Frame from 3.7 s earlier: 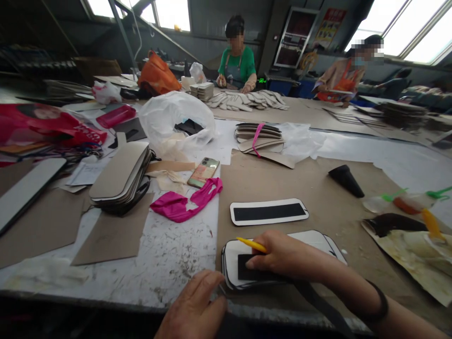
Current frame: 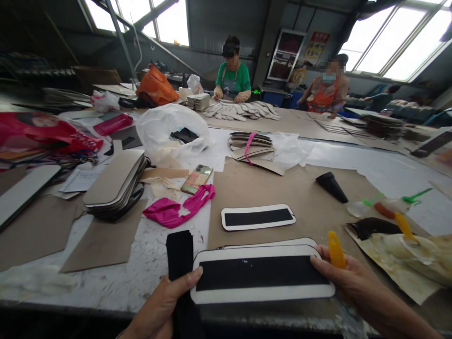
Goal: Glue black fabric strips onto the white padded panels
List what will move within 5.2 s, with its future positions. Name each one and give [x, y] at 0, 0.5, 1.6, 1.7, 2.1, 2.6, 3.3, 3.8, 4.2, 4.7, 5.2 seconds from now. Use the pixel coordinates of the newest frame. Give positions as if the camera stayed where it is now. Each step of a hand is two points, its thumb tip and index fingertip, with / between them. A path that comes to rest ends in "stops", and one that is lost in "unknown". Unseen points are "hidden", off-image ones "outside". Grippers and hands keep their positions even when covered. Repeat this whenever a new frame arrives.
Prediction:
yellow-handled glue brush: [338, 258] [343, 264] [338, 271] [338, 271] [282, 261] [338, 252] [334, 204] [298, 195] [292, 212] [274, 261] [303, 266]
bundle of black fabric strips: [182, 269] [185, 261] [180, 268] [182, 265] [193, 265] [179, 260] [177, 244] [182, 230] [193, 245] [208, 251] [207, 254]
white padded panel: [261, 273] [255, 268] [255, 274] [257, 274] [260, 282] [256, 272] [267, 208] [261, 213] stops
left hand: [206, 266]/[212, 261] [209, 267]/[202, 277] [208, 270]/[207, 281] [208, 269]/[207, 279] [220, 269]/[214, 268] [210, 269]/[203, 264] [193, 233]/[198, 241] [203, 230]/[202, 239] [217, 247]/[209, 253] [225, 268]/[217, 255] [223, 269]/[216, 255]
right hand: [312, 257]/[309, 265] [315, 251]/[325, 272] unknown

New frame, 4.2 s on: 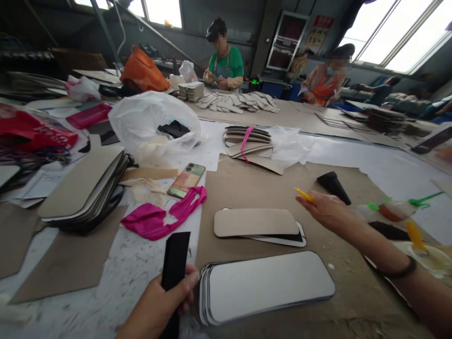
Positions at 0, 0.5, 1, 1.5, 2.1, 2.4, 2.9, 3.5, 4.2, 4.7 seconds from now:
yellow-handled glue brush: [293, 225] [273, 302] [308, 302] [330, 319] outside outside [261, 307] [236, 319] [264, 332] [260, 294]
bundle of black fabric strips: [174, 268] [194, 273] [193, 277] [192, 277] [190, 277] [177, 285] [188, 293] [185, 329] [187, 327] hidden
black fabric strip: hidden hidden hidden hidden hidden hidden hidden hidden [235, 310] [254, 318]
left hand: [203, 272]/[196, 274] [212, 296]/[205, 275] [211, 299]/[204, 276] [211, 297]/[203, 277] [210, 298]/[202, 280] [199, 296]/[193, 299] [210, 311]/[200, 298] outside outside outside

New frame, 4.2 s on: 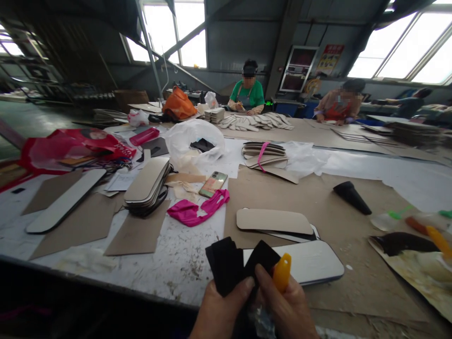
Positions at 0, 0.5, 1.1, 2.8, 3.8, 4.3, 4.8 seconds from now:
yellow-handled glue brush: [280, 278] [277, 265] [257, 256] [352, 252] [354, 269] [355, 280] [358, 279]
bundle of black fabric strips: [226, 268] hidden hidden hidden [205, 258] [194, 251] [201, 246]
white padded panel: [295, 263] [295, 263] [295, 263] [295, 263] [282, 263] [265, 264] [266, 265]
black fabric strip: [258, 264] [273, 282] [274, 277] [282, 266] [282, 263] [264, 265] [265, 266]
left hand: [255, 281]/[257, 285] [240, 320]/[237, 331] [239, 294]/[238, 311] [231, 298]/[238, 310] [225, 257]/[221, 269] [217, 249]/[220, 247] [223, 250]/[224, 251]
right hand: [260, 264]/[262, 277] [270, 275]/[281, 284] [257, 267]/[262, 269] [338, 246]/[338, 253] unknown

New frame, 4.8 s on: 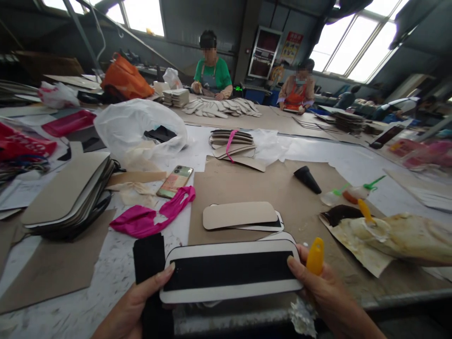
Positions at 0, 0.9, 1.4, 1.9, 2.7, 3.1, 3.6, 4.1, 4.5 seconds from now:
yellow-handled glue brush: [314, 266] [314, 247] [314, 237] [313, 242] [352, 222] [247, 272] [284, 269] [342, 269] [232, 279]
bundle of black fabric strips: [150, 268] [166, 255] [168, 237] [168, 238] [173, 248] [187, 265] [187, 267] [173, 266] [192, 295]
white padded panel: [231, 270] [249, 257] [238, 242] [238, 245] [241, 217] stops
black fabric strip: [231, 269] [248, 257] [237, 242] [238, 245] [241, 217] stops
left hand: [179, 267]/[184, 263] [187, 245]/[185, 267] [195, 242]/[182, 256] [196, 245]/[187, 249] [195, 251]/[190, 259] [203, 275]/[196, 262] [201, 277]/[194, 267] [194, 274]/[187, 271] [217, 311]/outside

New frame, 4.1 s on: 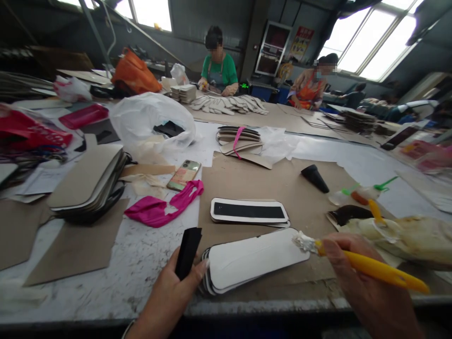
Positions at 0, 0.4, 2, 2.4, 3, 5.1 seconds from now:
yellow-handled glue brush: [357, 262] [246, 266] [266, 297] [256, 277] [244, 254] [318, 224]
bundle of black fabric strips: [188, 252] [209, 277] [200, 304] hidden hidden hidden
black fabric strip: hidden hidden [231, 289] [242, 281] [256, 271] hidden
left hand: [208, 260]/[200, 258] [233, 293]/[234, 332] [233, 307]/[236, 321] unknown
right hand: [328, 246]/[323, 249] [219, 273]/[228, 279] [237, 288]/[249, 306] unknown

